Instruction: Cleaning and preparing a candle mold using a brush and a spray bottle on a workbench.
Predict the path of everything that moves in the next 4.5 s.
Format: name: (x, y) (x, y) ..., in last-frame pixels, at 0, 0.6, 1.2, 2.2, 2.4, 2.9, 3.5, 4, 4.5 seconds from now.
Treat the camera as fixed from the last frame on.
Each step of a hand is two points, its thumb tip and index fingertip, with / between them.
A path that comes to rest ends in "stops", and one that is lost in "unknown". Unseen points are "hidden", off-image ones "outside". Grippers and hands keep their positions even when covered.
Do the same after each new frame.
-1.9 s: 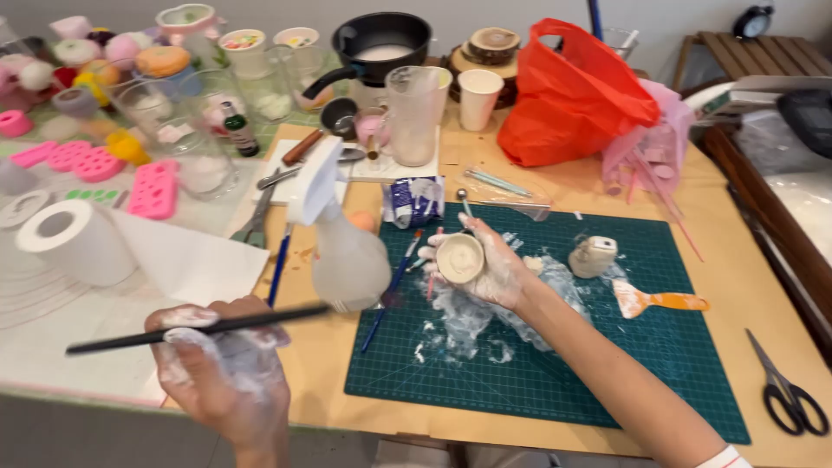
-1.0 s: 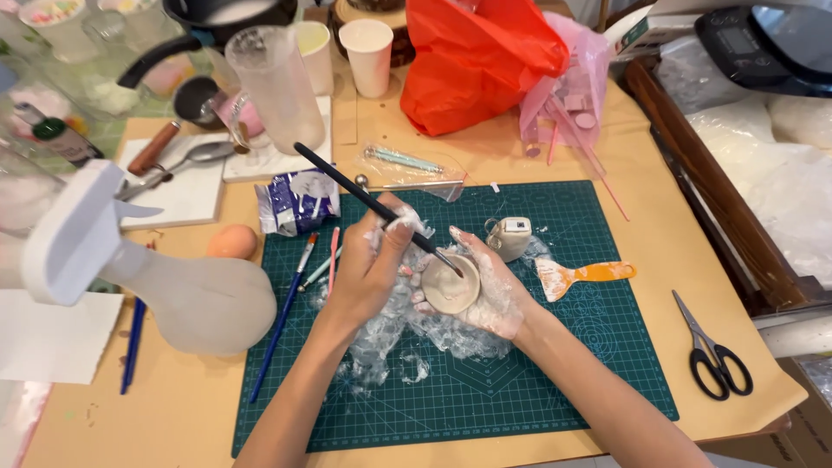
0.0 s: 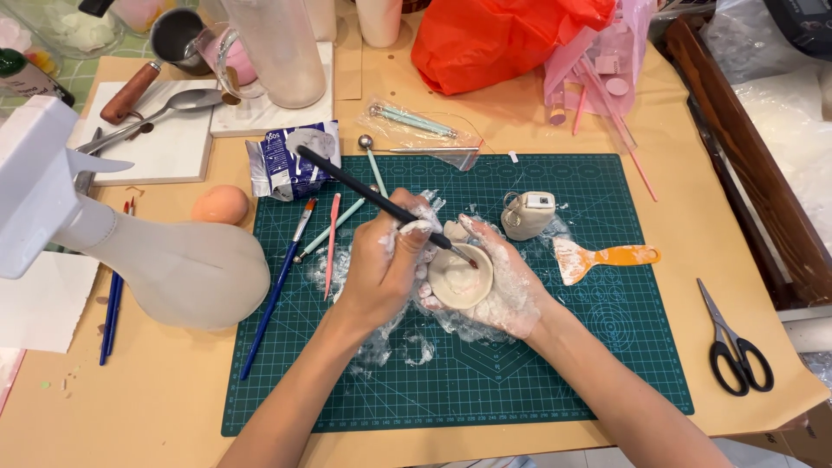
black-handled paintbrush: (387, 207) (392, 214) (387, 226) (384, 253) (402, 268) (433, 314) (372, 229) (399, 231) (400, 229)
small round clay bowl mold: (460, 276) (468, 276) (477, 272) (480, 265) (481, 265) (485, 262) (479, 265) (474, 268) (474, 271)
left hand: (426, 222)/(429, 224) (427, 228)/(428, 224) (426, 234)/(426, 231) (429, 245)/(427, 246) (445, 261)/(438, 262) (467, 291)/(458, 286) (405, 229)/(413, 245) (434, 241)/(434, 248) (433, 239)/(431, 243)
right hand: (474, 219)/(446, 232) (481, 220)/(451, 233) (491, 216)/(456, 230) (498, 218)/(467, 228) (499, 219)/(466, 232) (503, 217)/(466, 232) (497, 219)/(466, 230) (494, 222)/(459, 232) (491, 223)/(458, 233)

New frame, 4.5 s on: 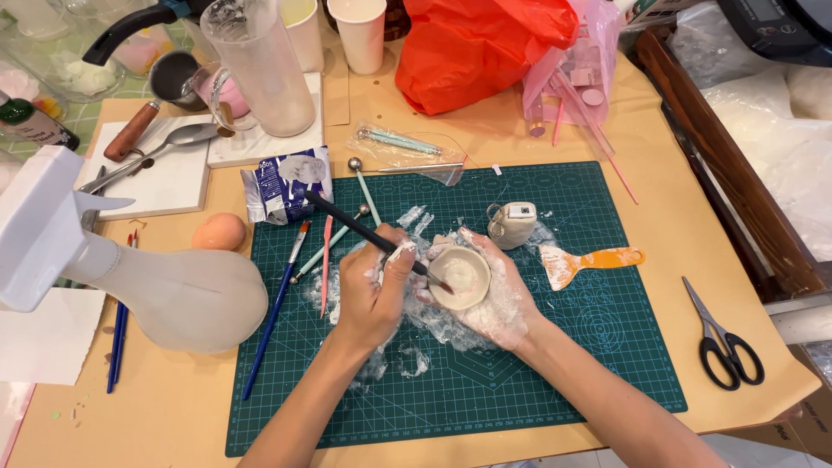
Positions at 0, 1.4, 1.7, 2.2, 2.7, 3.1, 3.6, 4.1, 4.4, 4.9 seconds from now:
black-handled paintbrush: (380, 242) (380, 246) (379, 235) (383, 242) (392, 276) (431, 333) (393, 295) (389, 282) (394, 271) (397, 266)
left hand: (411, 249)/(411, 254) (413, 255)/(411, 256) (403, 247)/(411, 247) (413, 251)/(416, 247) (432, 277)/(426, 274) (448, 301)/(445, 305) (433, 292)/(438, 294) (430, 278)/(435, 276) stops
right hand: (471, 231)/(440, 243) (469, 233)/(439, 242) (458, 237)/(425, 254) (457, 237)/(426, 252) (466, 233)/(440, 245) (489, 231)/(453, 238) (483, 230)/(456, 241) (481, 232)/(450, 243) stops

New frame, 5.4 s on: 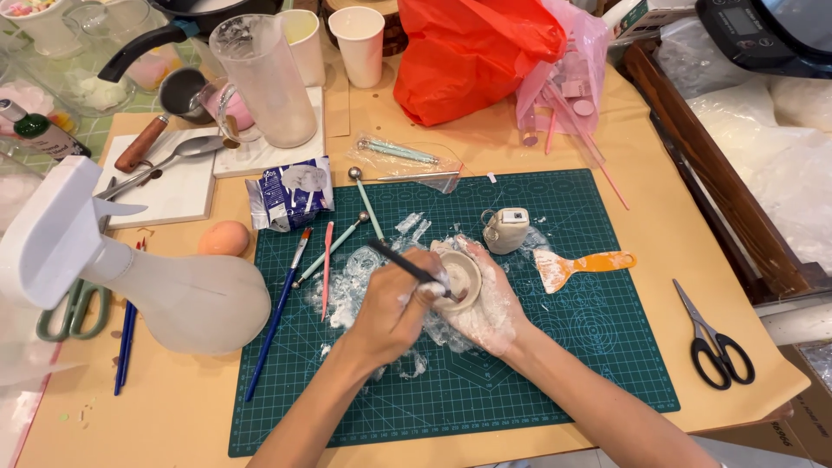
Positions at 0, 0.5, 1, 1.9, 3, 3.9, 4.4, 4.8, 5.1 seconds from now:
black-handled paintbrush: (415, 270) (392, 248) (384, 258) (396, 254) (425, 304) (403, 243) (428, 280) (424, 259) (428, 264)
small round clay bowl mold: (452, 281) (454, 279) (454, 280) (449, 288) (451, 291) (446, 290) (448, 293) (448, 290) (446, 297)
left hand: (438, 281)/(437, 282) (414, 259)/(424, 258) (413, 266)/(420, 263) (417, 261)/(417, 263) (446, 299)/(448, 287) (421, 257)/(428, 261) (446, 291)/(443, 285) (440, 278)/(435, 279) (451, 280)/(446, 271)
right hand: (468, 242)/(442, 252) (469, 238)/(443, 247) (470, 238)/(446, 247) (459, 246)/(434, 251) (458, 251)/(435, 253) (457, 250)/(425, 253) (456, 250)/(432, 257) (458, 250)/(434, 254) (454, 255)/(437, 258)

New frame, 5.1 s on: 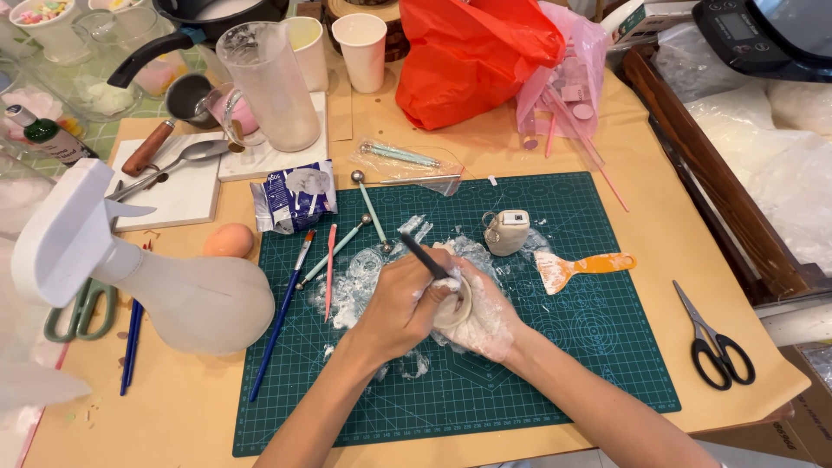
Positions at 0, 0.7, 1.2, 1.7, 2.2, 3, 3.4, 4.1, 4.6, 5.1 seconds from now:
black-handled paintbrush: (430, 264) (387, 250) (392, 280) (389, 271) (304, 194) (325, 296) stops
small round clay bowl mold: (447, 299) (448, 296) (457, 284) stops
pink plastic sculpting tool: hidden hidden hidden hidden (419, 286) (419, 286) (416, 294) (436, 346) stops
left hand: (452, 281)/(448, 273) (418, 257)/(421, 264) (424, 282)/(433, 279) (422, 274)/(427, 277) (322, 217)/(328, 228) (394, 283)/(389, 277) (398, 287)/(385, 275) (372, 272)/(379, 258) (402, 281)/(398, 256) (404, 271)/(396, 254)
right hand: (455, 258)/(439, 261) (457, 252)/(434, 256) (470, 242)/(443, 251) (466, 243)/(439, 251) (472, 243)/(445, 259) (473, 245)/(448, 253) (471, 245)/(449, 253) (463, 249)/(442, 256) stops

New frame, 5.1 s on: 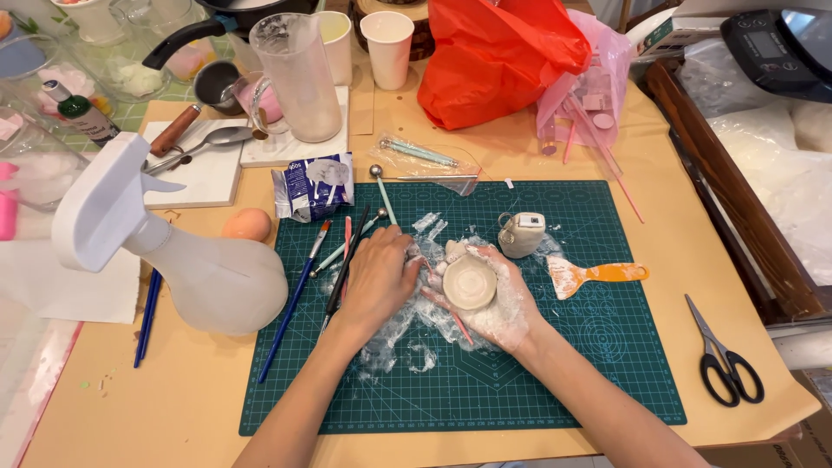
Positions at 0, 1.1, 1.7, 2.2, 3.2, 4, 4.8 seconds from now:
left hand: (417, 263)/(410, 245) (407, 275)/(411, 270) (463, 288)/(461, 274) (473, 312)/(469, 286) (419, 258)/(421, 254) (425, 255)/(416, 257) (430, 247)/(417, 246)
right hand: (475, 245)/(452, 250) (484, 242)/(456, 248) (488, 247)/(464, 248) (492, 242)/(463, 245) (483, 245)/(449, 250) (470, 261)/(447, 259) (472, 252)/(442, 253)

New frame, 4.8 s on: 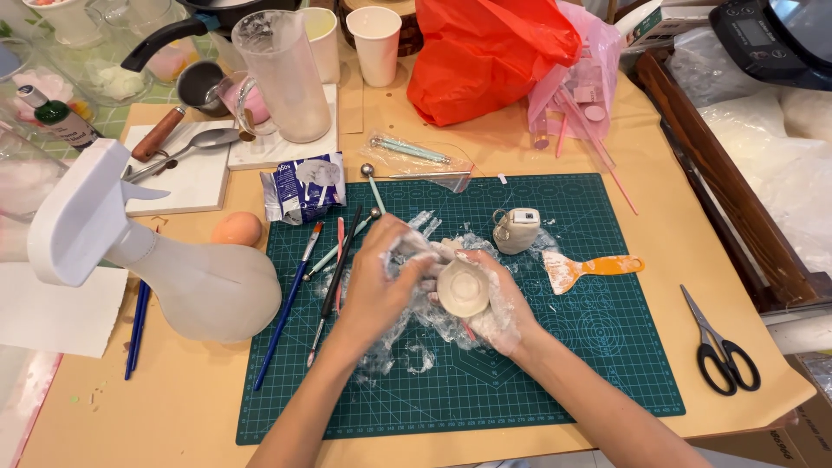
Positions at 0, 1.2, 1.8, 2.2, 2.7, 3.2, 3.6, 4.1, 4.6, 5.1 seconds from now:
left hand: (424, 247)/(410, 246) (467, 290)/(458, 274) (463, 282)/(418, 236) (465, 293)/(461, 274) (465, 285)/(460, 281) (466, 301)/(467, 283) (464, 307)/(469, 278) (475, 316)/(472, 281) (471, 313)/(471, 275) (476, 327)/(471, 283)
right hand: (467, 250)/(436, 252) (476, 245)/(445, 248) (469, 251)/(441, 250) (482, 238)/(451, 245) (479, 241)/(447, 245) (482, 237)/(445, 243) (483, 237)/(452, 245) (484, 238)/(450, 246) (496, 239)/(452, 245) (494, 244)/(452, 246)

